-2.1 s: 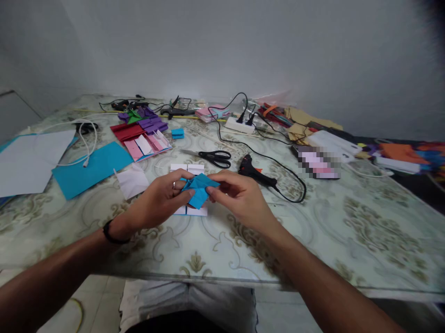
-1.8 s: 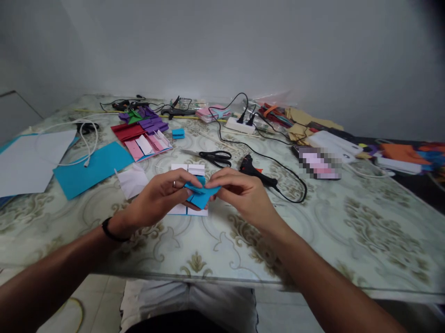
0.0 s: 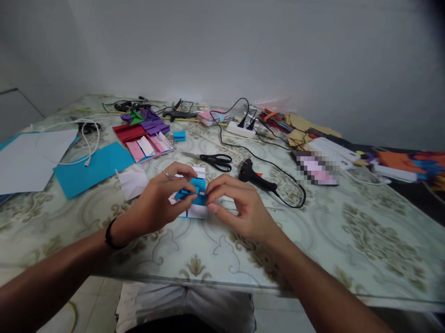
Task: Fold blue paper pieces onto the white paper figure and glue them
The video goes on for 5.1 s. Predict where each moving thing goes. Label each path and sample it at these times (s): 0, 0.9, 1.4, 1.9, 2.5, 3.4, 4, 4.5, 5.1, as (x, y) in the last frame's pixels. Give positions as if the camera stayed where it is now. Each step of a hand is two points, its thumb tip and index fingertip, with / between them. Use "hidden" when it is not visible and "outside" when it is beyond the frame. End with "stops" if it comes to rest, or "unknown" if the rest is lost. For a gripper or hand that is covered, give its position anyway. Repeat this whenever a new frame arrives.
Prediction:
folded blue paper piece: (196, 192) (200, 205) (200, 207) (198, 200) (198, 192) (194, 190) (198, 194) (196, 200) (202, 193)
left hand: (193, 194)/(196, 197) (198, 204)/(200, 209) (197, 207)/(196, 213) (194, 189)/(195, 194) (193, 184)/(196, 182) (196, 196)/(203, 183) (192, 196)/(199, 182) (193, 193)/(195, 183) (199, 199)/(205, 189)
right hand: (206, 204)/(207, 207) (207, 206)/(207, 209) (211, 207)/(212, 210) (196, 211)/(194, 198) (203, 198)/(202, 187) (209, 191)/(207, 189) (208, 193)/(201, 181) (202, 202)/(197, 202) (208, 192)/(208, 192)

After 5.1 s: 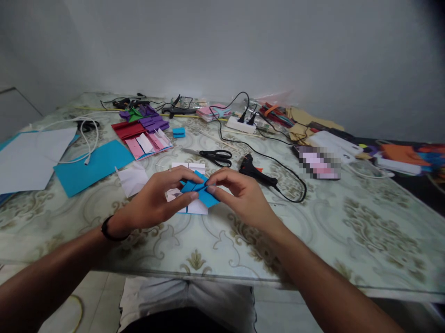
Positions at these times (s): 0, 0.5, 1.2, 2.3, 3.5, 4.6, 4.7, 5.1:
folded blue paper piece: (201, 189) (201, 186) (198, 182) (195, 185) (192, 187) (201, 196) stops
left hand: (198, 195)/(204, 184) (201, 199)/(203, 178) (195, 185)/(182, 183) (191, 192)/(196, 197) (191, 191)/(189, 200) (206, 212)/(210, 187) (201, 202)/(206, 187) (191, 190)/(195, 185)
right hand: (207, 187)/(207, 188) (208, 183)/(212, 184) (201, 193)/(200, 181) (207, 187)/(205, 178) (210, 192)/(209, 194) (203, 193)/(204, 194) (203, 194)/(202, 195) (205, 198)/(198, 184)

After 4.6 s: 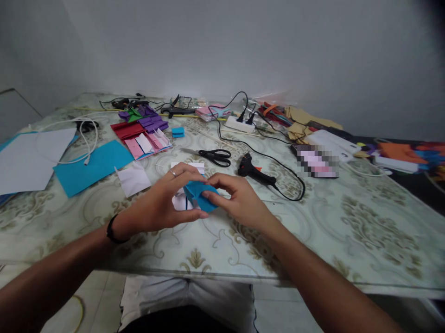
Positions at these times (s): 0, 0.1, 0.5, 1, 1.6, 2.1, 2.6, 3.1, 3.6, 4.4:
folded blue paper piece: (201, 195) (203, 197) (202, 196) (199, 196) (197, 187) (191, 188) (195, 187) (193, 192) (197, 194) (201, 197)
left hand: (206, 211)/(210, 187) (201, 201)/(206, 187) (191, 189)/(195, 185) (195, 183)/(194, 183) (191, 184)/(186, 167) (188, 180)/(185, 167) (194, 187)/(193, 165) (189, 193)/(200, 174) (191, 192)/(201, 185) (193, 193)/(203, 188)
right hand: (203, 192)/(203, 194) (203, 194)/(202, 194) (205, 198)/(198, 183) (206, 199)/(191, 187) (203, 198)/(190, 175) (200, 204)/(187, 182) (207, 192)/(193, 179) (206, 189)/(206, 188) (206, 195)/(203, 188) (207, 196)/(199, 191)

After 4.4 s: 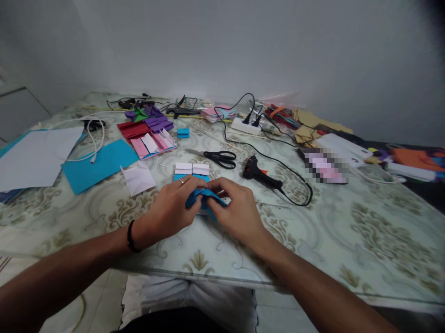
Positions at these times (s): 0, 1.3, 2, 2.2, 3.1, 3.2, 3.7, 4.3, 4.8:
folded blue paper piece: (205, 198) (199, 188) (200, 189) (200, 191) (204, 189) (205, 188) (219, 191) (219, 204) (219, 205)
left hand: (197, 194)/(208, 189) (196, 191)/(193, 187) (193, 191)/(198, 180) (192, 193)/(199, 183) (198, 193)/(198, 181) (199, 193)/(196, 181) (201, 202)/(203, 188) (213, 200)/(212, 193) (214, 200)/(214, 197)
right hand: (211, 197)/(203, 192) (209, 189)/(209, 175) (203, 197)/(195, 189) (204, 197)/(200, 193) (211, 189)/(209, 185) (212, 190)/(215, 174) (214, 191)/(213, 188) (213, 194)/(207, 186) (209, 198)/(206, 190)

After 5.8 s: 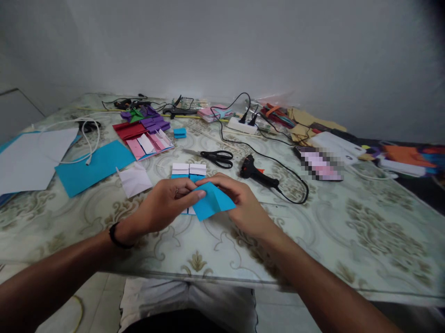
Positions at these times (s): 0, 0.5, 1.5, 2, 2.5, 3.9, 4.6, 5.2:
folded blue paper piece: (211, 201) (209, 206) (202, 191) (194, 193) (204, 194) (198, 202) (195, 196) (204, 193)
left hand: (205, 193)/(198, 203) (201, 180)/(201, 189) (193, 193)/(197, 185) (180, 192)/(192, 175) (188, 196)/(196, 180) (174, 204)/(199, 187) (193, 189)/(194, 174) (199, 188)/(203, 180)
right hand: (207, 199)/(197, 190) (207, 202)/(200, 191) (206, 191)/(209, 177) (196, 204)/(199, 181) (211, 194)/(205, 177) (205, 201)/(210, 187) (205, 197)/(208, 178) (212, 187)/(209, 182)

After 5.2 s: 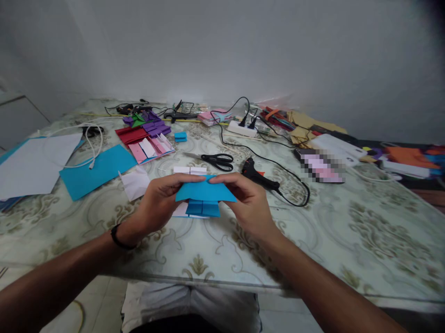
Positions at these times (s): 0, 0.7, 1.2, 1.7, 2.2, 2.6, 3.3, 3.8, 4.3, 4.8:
folded blue paper piece: (204, 196) (200, 196) (200, 196) (199, 196) (201, 197) (200, 201) (198, 207) stops
left hand: (200, 191)/(204, 183) (196, 190)/(196, 188) (198, 190)/(198, 178) (194, 184)/(186, 190) (194, 183)/(189, 188) (195, 186)/(188, 192) (197, 191)/(190, 199) (200, 196)/(195, 202) (201, 199)/(194, 204) (200, 194)/(191, 203)
right hand: (213, 191)/(210, 186) (218, 190)/(205, 188) (206, 191)/(214, 200) (207, 187)/(215, 197) (208, 183)/(214, 196) (205, 186)/(209, 195) (200, 192)/(204, 201) (201, 194)/(203, 201) (200, 198)/(204, 205) (200, 198)/(205, 206)

